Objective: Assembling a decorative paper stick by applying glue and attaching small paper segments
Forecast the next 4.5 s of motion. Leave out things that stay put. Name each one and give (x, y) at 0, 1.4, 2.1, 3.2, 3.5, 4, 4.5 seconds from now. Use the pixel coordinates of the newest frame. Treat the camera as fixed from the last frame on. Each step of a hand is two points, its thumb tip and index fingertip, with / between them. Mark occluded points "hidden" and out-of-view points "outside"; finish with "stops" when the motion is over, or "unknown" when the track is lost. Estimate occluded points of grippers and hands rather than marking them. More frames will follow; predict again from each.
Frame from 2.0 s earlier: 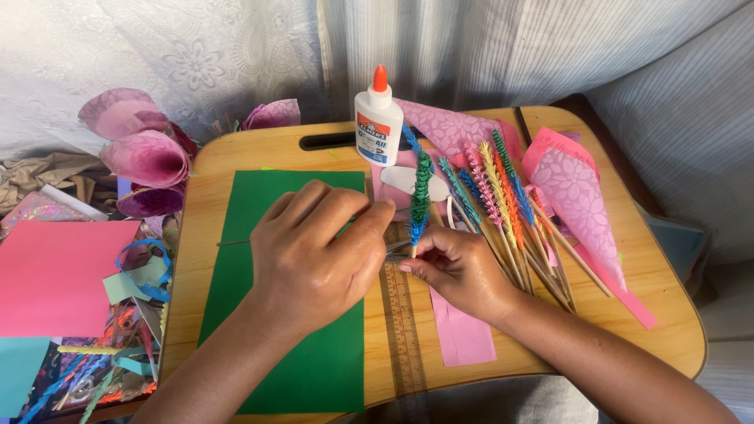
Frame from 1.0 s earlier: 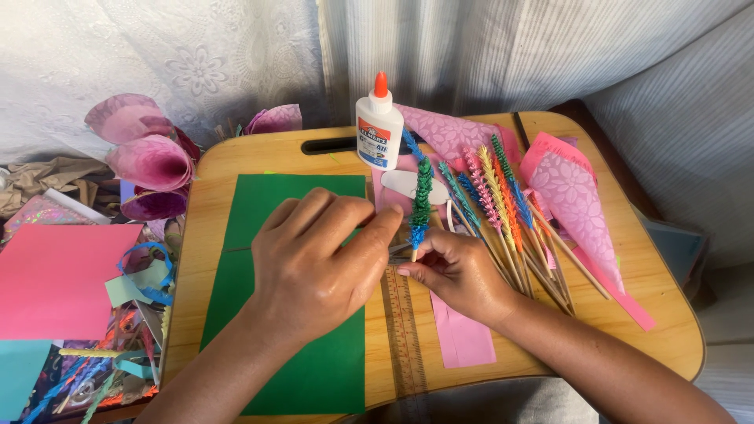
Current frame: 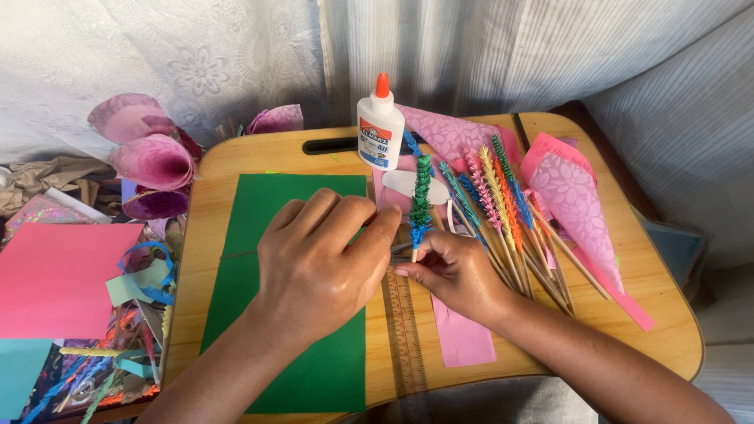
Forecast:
left hand: (374, 208)/(389, 218) (379, 213)/(388, 208) (390, 219)/(396, 214) (375, 207)/(393, 196) (375, 194)/(382, 201) (375, 204)/(389, 208) (374, 198)/(385, 203)

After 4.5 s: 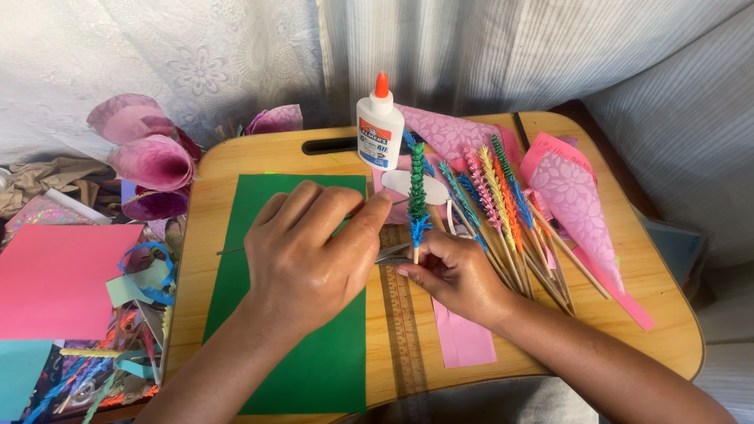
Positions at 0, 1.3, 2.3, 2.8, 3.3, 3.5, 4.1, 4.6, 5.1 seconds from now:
thin dark green stick: (315, 231) hidden (290, 224) (300, 236) (306, 237) (310, 240) (305, 227) (311, 223) (309, 232)
left hand: (374, 197)/(386, 203) (362, 200)/(384, 199) (358, 212)/(356, 203) (382, 219)/(378, 226) (383, 218)/(386, 221) (384, 214)/(386, 220) (381, 214)/(380, 212) (383, 215)/(382, 212) (385, 217)/(387, 218)
right hand: (399, 268)/(426, 272) (415, 260)/(399, 248) (408, 263)/(404, 258) (405, 263)/(407, 264) stops

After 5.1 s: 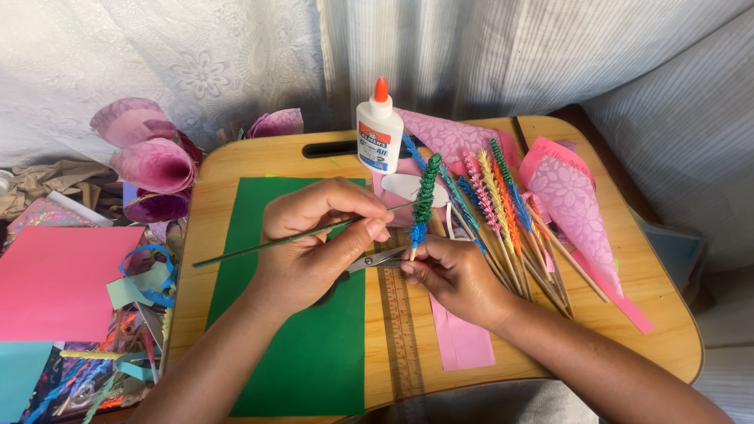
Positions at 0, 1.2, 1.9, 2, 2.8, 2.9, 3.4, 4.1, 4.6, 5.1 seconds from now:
left hand: (381, 219)/(384, 220) (372, 215)/(370, 215) (376, 219)/(376, 220) (380, 218)/(380, 220) (379, 225)/(379, 227) (377, 217)/(378, 219) (382, 225)/(383, 229) (382, 224)/(381, 230) (377, 220)/(378, 225) (367, 216)/(366, 222)

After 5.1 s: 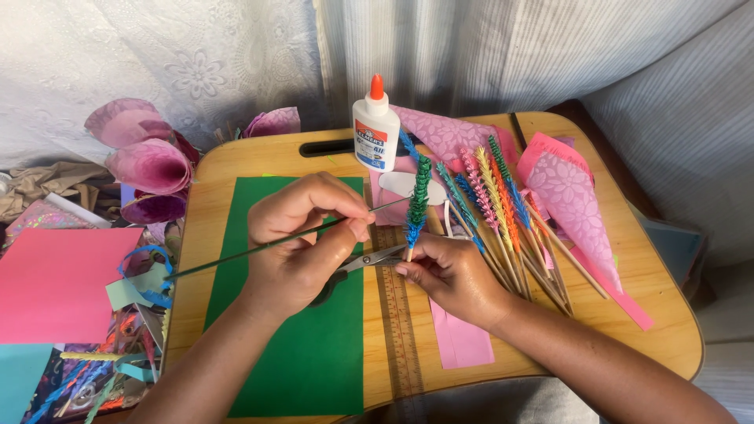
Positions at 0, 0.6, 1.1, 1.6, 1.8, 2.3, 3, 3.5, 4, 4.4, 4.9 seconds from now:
thin dark green stick: (291, 237) (300, 247) (304, 247) (303, 246) (303, 249) (294, 240) (295, 239) (298, 243) (306, 243) (312, 249) (303, 244)
left hand: (362, 216)/(361, 222) (376, 226)/(375, 233) (379, 226)/(381, 231) (375, 220)/(376, 226) (380, 223)/(379, 231) (366, 220)/(368, 226) (371, 219)/(370, 229) (371, 218)/(373, 226) (380, 218)/(379, 227) (383, 224)/(385, 230) (380, 221)/(379, 229)

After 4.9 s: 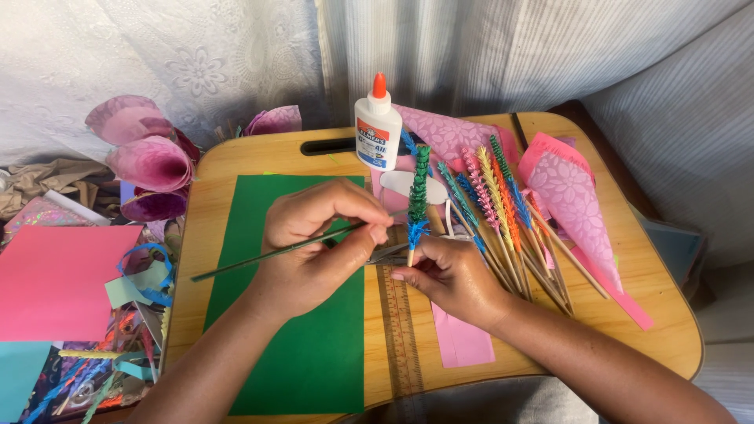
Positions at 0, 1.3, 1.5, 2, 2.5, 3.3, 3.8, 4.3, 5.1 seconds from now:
thin dark green stick: (305, 243) (306, 252) (309, 255) (309, 266) (306, 249) (306, 247) (301, 226) (301, 222) (306, 218)
left hand: (383, 220)/(382, 228) (384, 226)/(385, 229) (384, 227)/(388, 231) (391, 238)/(395, 240) (385, 223)/(385, 223) (386, 240)/(387, 240) (371, 218)/(371, 221) (369, 215)/(369, 217) (370, 226)/(374, 215)

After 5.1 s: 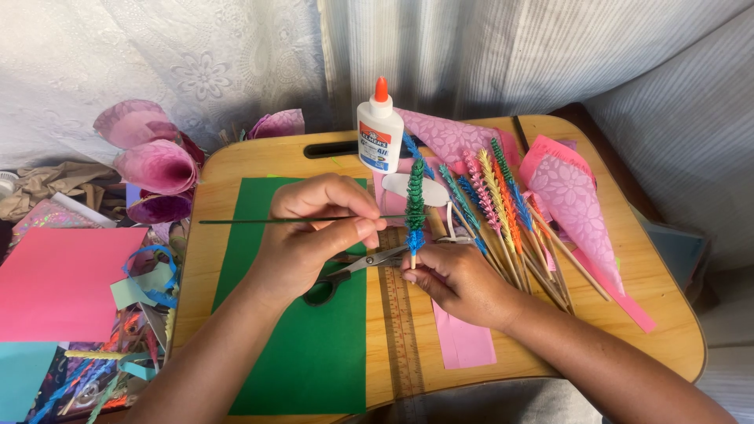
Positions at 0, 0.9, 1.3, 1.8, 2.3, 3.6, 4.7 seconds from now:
thin dark green stick: (309, 219) (293, 216) (297, 216) (294, 221) (299, 221) (304, 232) (288, 234)
left hand: (372, 227)/(376, 216) (357, 214)/(359, 206) (362, 214)/(363, 206) (362, 219)/(363, 210) (365, 218)/(367, 208) (375, 223)/(377, 215) (359, 219)/(363, 218)

